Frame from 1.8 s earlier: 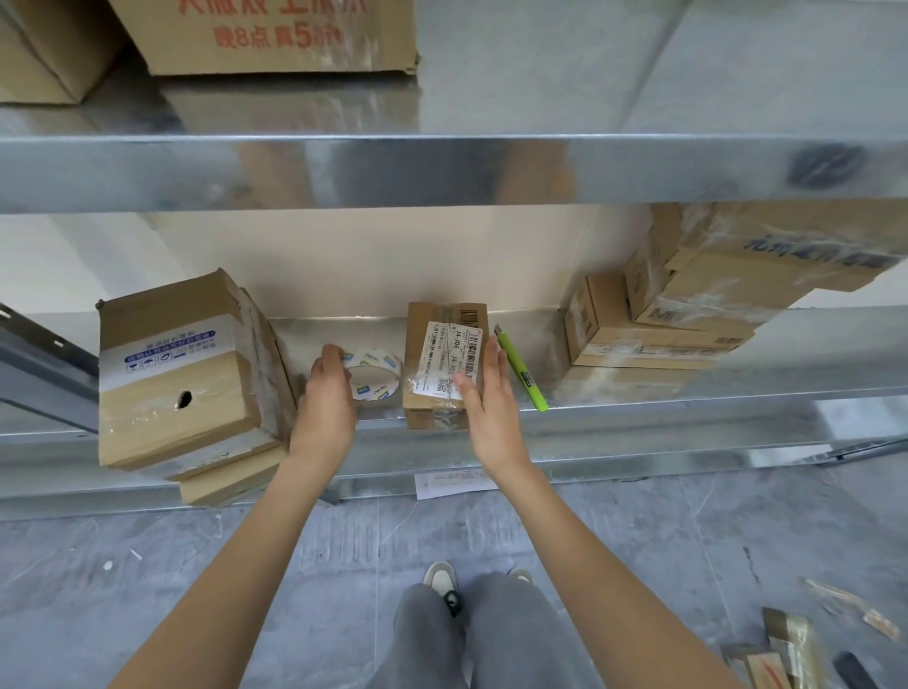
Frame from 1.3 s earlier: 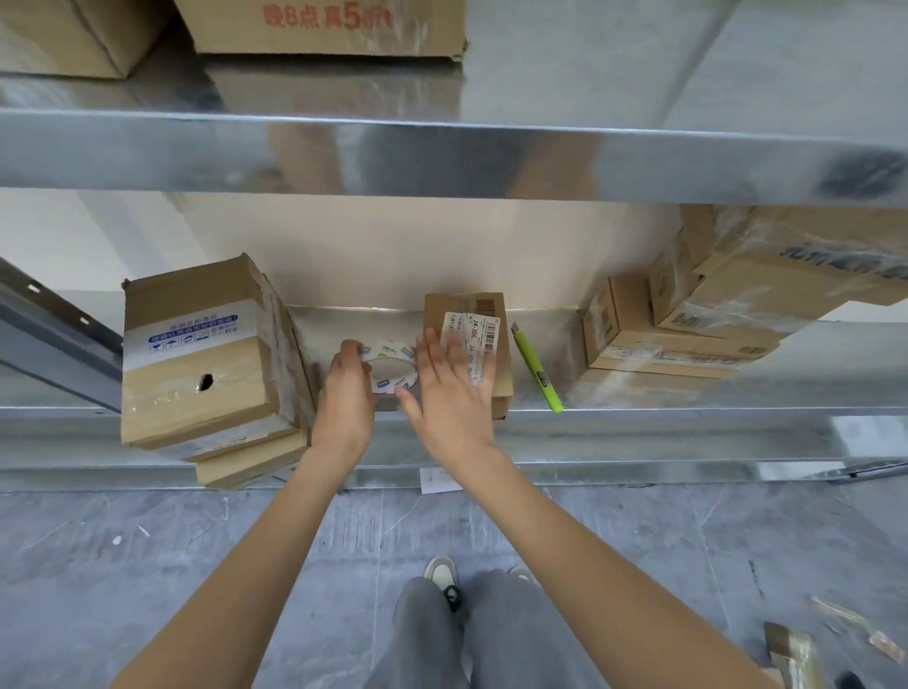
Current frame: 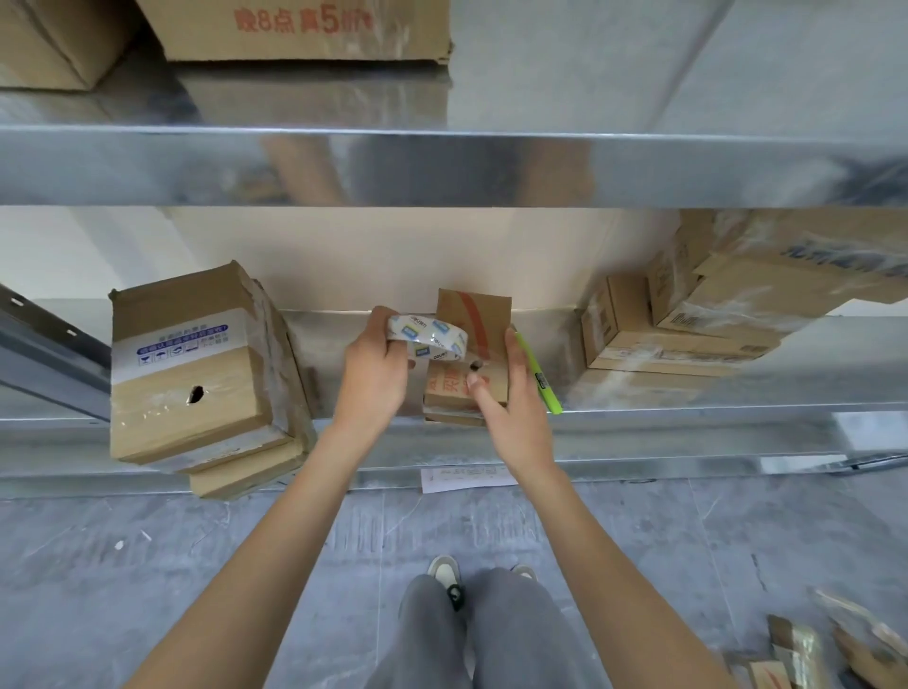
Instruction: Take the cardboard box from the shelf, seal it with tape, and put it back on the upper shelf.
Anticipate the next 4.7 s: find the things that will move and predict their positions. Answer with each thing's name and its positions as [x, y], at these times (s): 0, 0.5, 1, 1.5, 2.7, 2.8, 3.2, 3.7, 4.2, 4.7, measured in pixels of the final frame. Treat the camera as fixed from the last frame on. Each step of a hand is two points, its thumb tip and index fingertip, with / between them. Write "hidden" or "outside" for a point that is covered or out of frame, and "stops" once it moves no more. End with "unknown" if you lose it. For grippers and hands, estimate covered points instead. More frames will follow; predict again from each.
roll of clear tape: [427, 338] [438, 337] [440, 342] [428, 337] [410, 348] stops
green utility knife: [539, 375] [539, 375] [539, 375] [539, 375] [547, 350] [559, 337] [513, 375] [498, 375] [556, 366] [541, 364]
left hand: [388, 341]/[400, 326] [402, 341]/[417, 293] [491, 344]/[460, 350] [473, 352]/[449, 360] [456, 350]/[441, 364] [455, 349]/[442, 363] [451, 350]/[437, 359] [451, 338]/[438, 350] [451, 351]/[438, 366] [453, 349]/[440, 362]
right hand: [470, 373]/[509, 326] [472, 373]/[485, 329] [468, 373]/[474, 338] [467, 373]/[478, 331] [553, 363]/[556, 366] [566, 353]/[559, 344] [517, 380]/[500, 373] [503, 381]/[486, 378] [554, 371]/[538, 356] [553, 378]/[554, 354]

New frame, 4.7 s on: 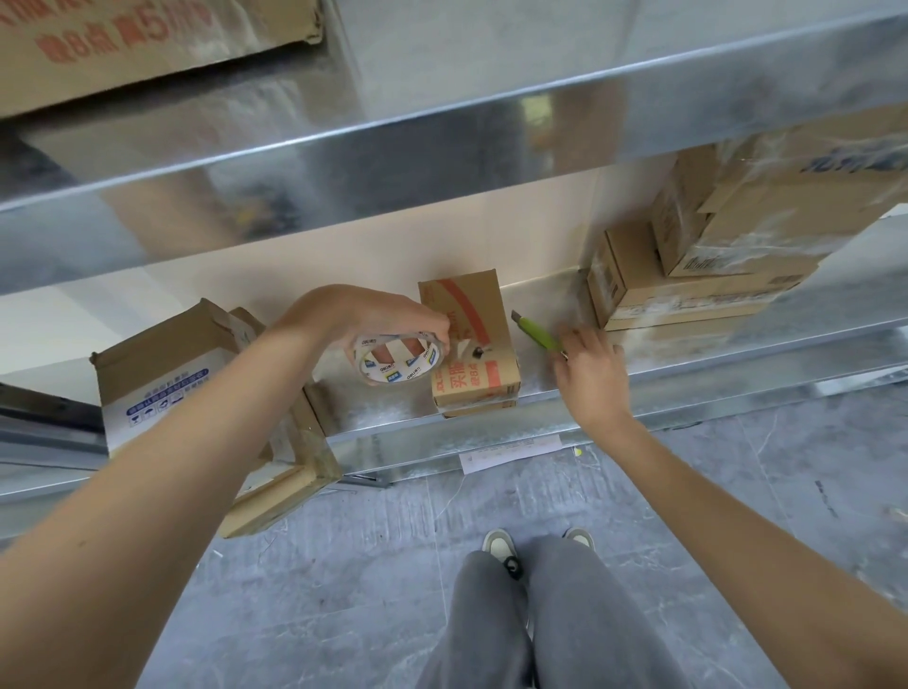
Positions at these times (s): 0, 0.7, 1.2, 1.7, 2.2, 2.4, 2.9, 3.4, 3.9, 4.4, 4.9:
cardboard box with red stripe: [470, 338] [470, 338] [470, 338] [470, 338] [470, 338] [470, 338] [470, 338] [467, 333] [441, 354] [457, 350] [458, 347]
roll of clear tape: [397, 354] [398, 357] [416, 361] [447, 363] [462, 339] [470, 339] [432, 334] [344, 349] [347, 357] stops
green utility knife: [546, 341] [562, 360] stops
left hand: [446, 345]/[437, 360] [442, 334]/[434, 349] [442, 339]/[459, 338] [461, 328]/[472, 321] [478, 327]/[470, 313] [483, 330]/[470, 317] [464, 343]/[453, 322] [369, 352]/[376, 357] [375, 321]/[377, 282] [428, 331]/[417, 288] [417, 316]/[420, 287]
right hand: [564, 351]/[561, 325] [430, 393]/[465, 342] [463, 320]/[458, 310] [464, 310]/[456, 311] [481, 320]/[469, 323] [482, 318]/[478, 309] [461, 324]/[505, 277] [420, 386]/[519, 321] [499, 387]/[459, 289] [472, 452]/[465, 331] [477, 368]/[491, 307]

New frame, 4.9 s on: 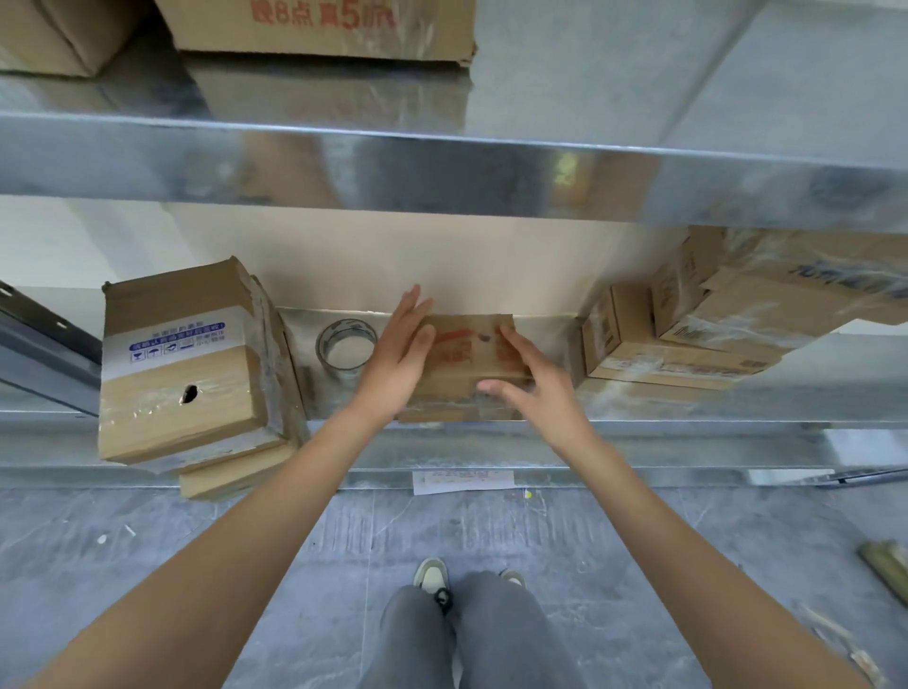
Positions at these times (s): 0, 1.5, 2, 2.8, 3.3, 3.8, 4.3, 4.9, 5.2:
cardboard box with red stripe: [460, 361] [466, 374] [462, 375] [455, 367] [458, 365] [464, 386] [612, 517] hidden outside
left hand: [431, 322]/[438, 297] [431, 315]/[438, 324] [430, 327]/[418, 324] [426, 330]/[422, 333] [428, 330]/[425, 332] [392, 382]/[405, 377] [490, 481]/[507, 481] unknown
right hand: [477, 383]/[498, 330] [495, 332]/[514, 358] [443, 408]/[477, 351] [488, 324]/[509, 305] [460, 407]/[475, 359] [503, 399]/[512, 392] [682, 527]/[679, 458] unknown

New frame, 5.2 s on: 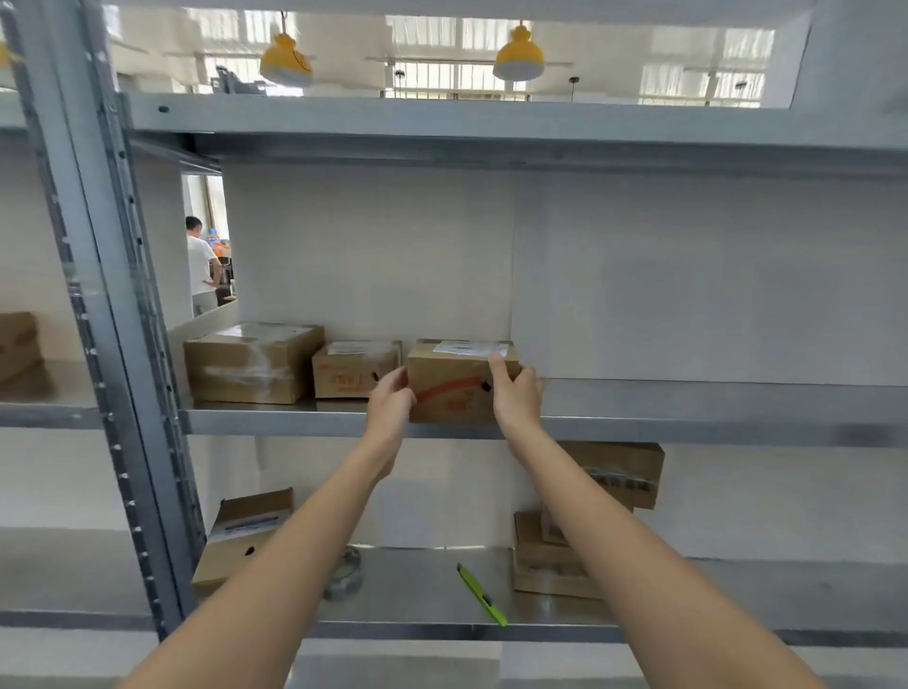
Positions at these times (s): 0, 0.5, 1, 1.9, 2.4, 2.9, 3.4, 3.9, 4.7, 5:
cardboard box with red stripe: [461, 381] [446, 364] [439, 374] stops
roll of clear tape: [342, 572] [342, 572] [342, 572] [342, 572] [342, 572] [338, 571] [342, 528] [433, 549] [438, 576] [438, 593]
cardboard box with white and blue band: [244, 537] [244, 537] [244, 537] [290, 556] [414, 578] [417, 571] stops
left hand: [408, 404]/[427, 366] [407, 395]/[410, 372] [339, 506]/[342, 487] [206, 557]/[207, 555] [365, 561]/[362, 559] [341, 581]/[342, 572] [349, 506]/[347, 523] [433, 535]/[434, 530] [441, 551]/[448, 560] [450, 574]/[447, 575]
right hand: [497, 352]/[511, 368] [472, 335]/[491, 351] [451, 424]/[465, 412] [323, 528]/[349, 536] [448, 557]/[454, 561] [451, 550]/[454, 555] [446, 538]/[469, 535] [432, 519]/[431, 524] [439, 537]/[441, 531] [441, 533]/[441, 526]

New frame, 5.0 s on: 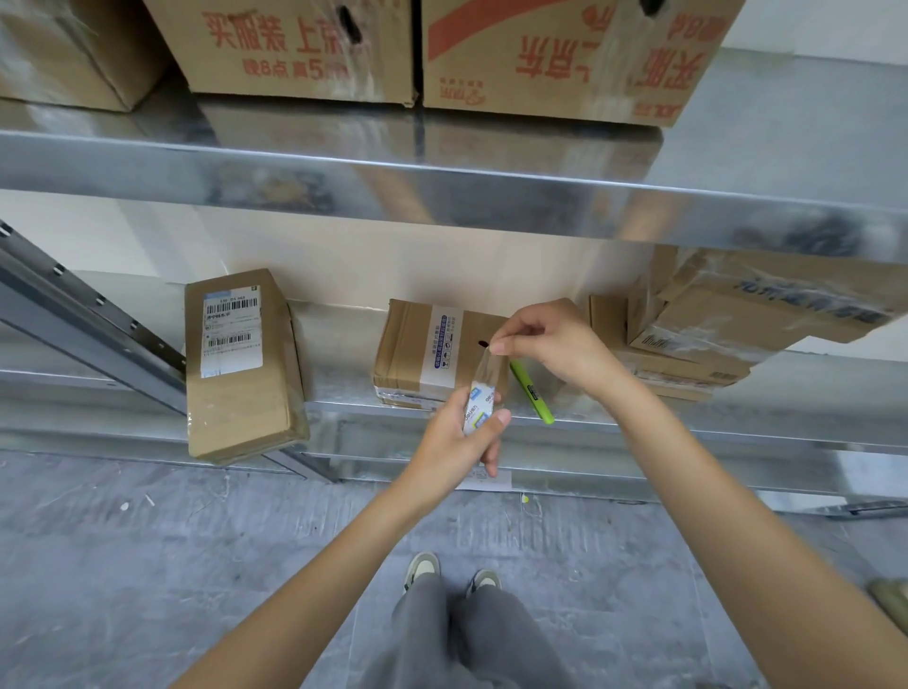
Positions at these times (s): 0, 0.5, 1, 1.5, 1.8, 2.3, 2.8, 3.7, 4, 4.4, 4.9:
roll of clear tape: [480, 412] [477, 427] [475, 431] [477, 418] [475, 424] [464, 435] [472, 439] [425, 427] [388, 432] [395, 432] [397, 433]
left hand: [503, 411]/[497, 406] [487, 406]/[491, 437] [480, 396]/[490, 430] [485, 371]/[495, 409] [481, 386]/[495, 405] [481, 380]/[489, 411] [484, 387]/[493, 417] [442, 362]/[438, 395] [413, 356]/[406, 405] [425, 355]/[421, 403] [424, 356]/[412, 411]
right hand: [490, 350]/[492, 344] [503, 315]/[506, 313] [492, 303]/[491, 301] [485, 305]/[487, 305] [487, 308]/[488, 306] [490, 297]/[490, 297] [485, 305]/[487, 305] [486, 323]/[489, 315] [511, 344]/[510, 339] [414, 437]/[421, 379] [445, 408]/[510, 342]

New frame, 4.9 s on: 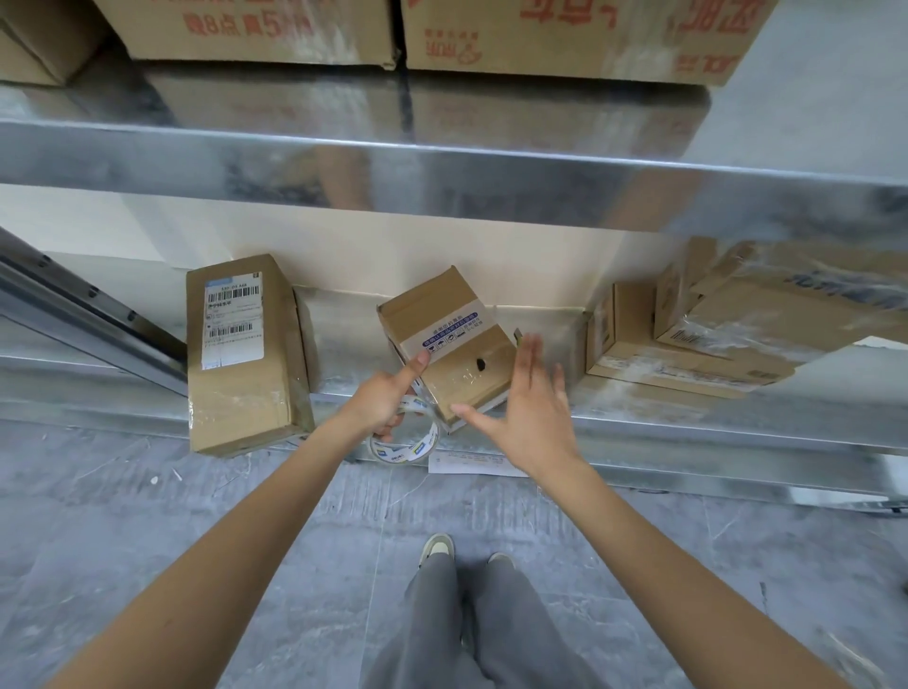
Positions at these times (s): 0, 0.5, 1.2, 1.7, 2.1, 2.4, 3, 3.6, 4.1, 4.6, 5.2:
roll of clear tape: [402, 430] [403, 438] [404, 359] [414, 351] [395, 350] [388, 355] [390, 357] [388, 355] [381, 357] [383, 362] [469, 348]
cardboard box with white and blue band: [448, 348] [437, 343] [449, 331] [469, 336] [468, 335] [467, 335] [472, 332] [467, 330] [463, 333] [453, 315] [454, 332]
left hand: [431, 350]/[419, 407] [417, 389]/[405, 398] [373, 369]/[380, 340] [359, 369]/[388, 323] [345, 366]/[366, 333] [338, 366]/[360, 337] [398, 363]/[385, 354] [417, 364]/[420, 359] [407, 367]/[416, 362] [410, 363]/[435, 376] [448, 343]/[422, 342]
right hand: [451, 407]/[524, 335] [431, 420]/[507, 329] [456, 372]/[482, 357] [496, 369]/[491, 370] [492, 372]/[488, 373] [490, 364]/[491, 363] [439, 394]/[518, 338] [420, 396]/[448, 347] [413, 380]/[443, 346] [413, 379]/[490, 319] [461, 375]/[506, 326]

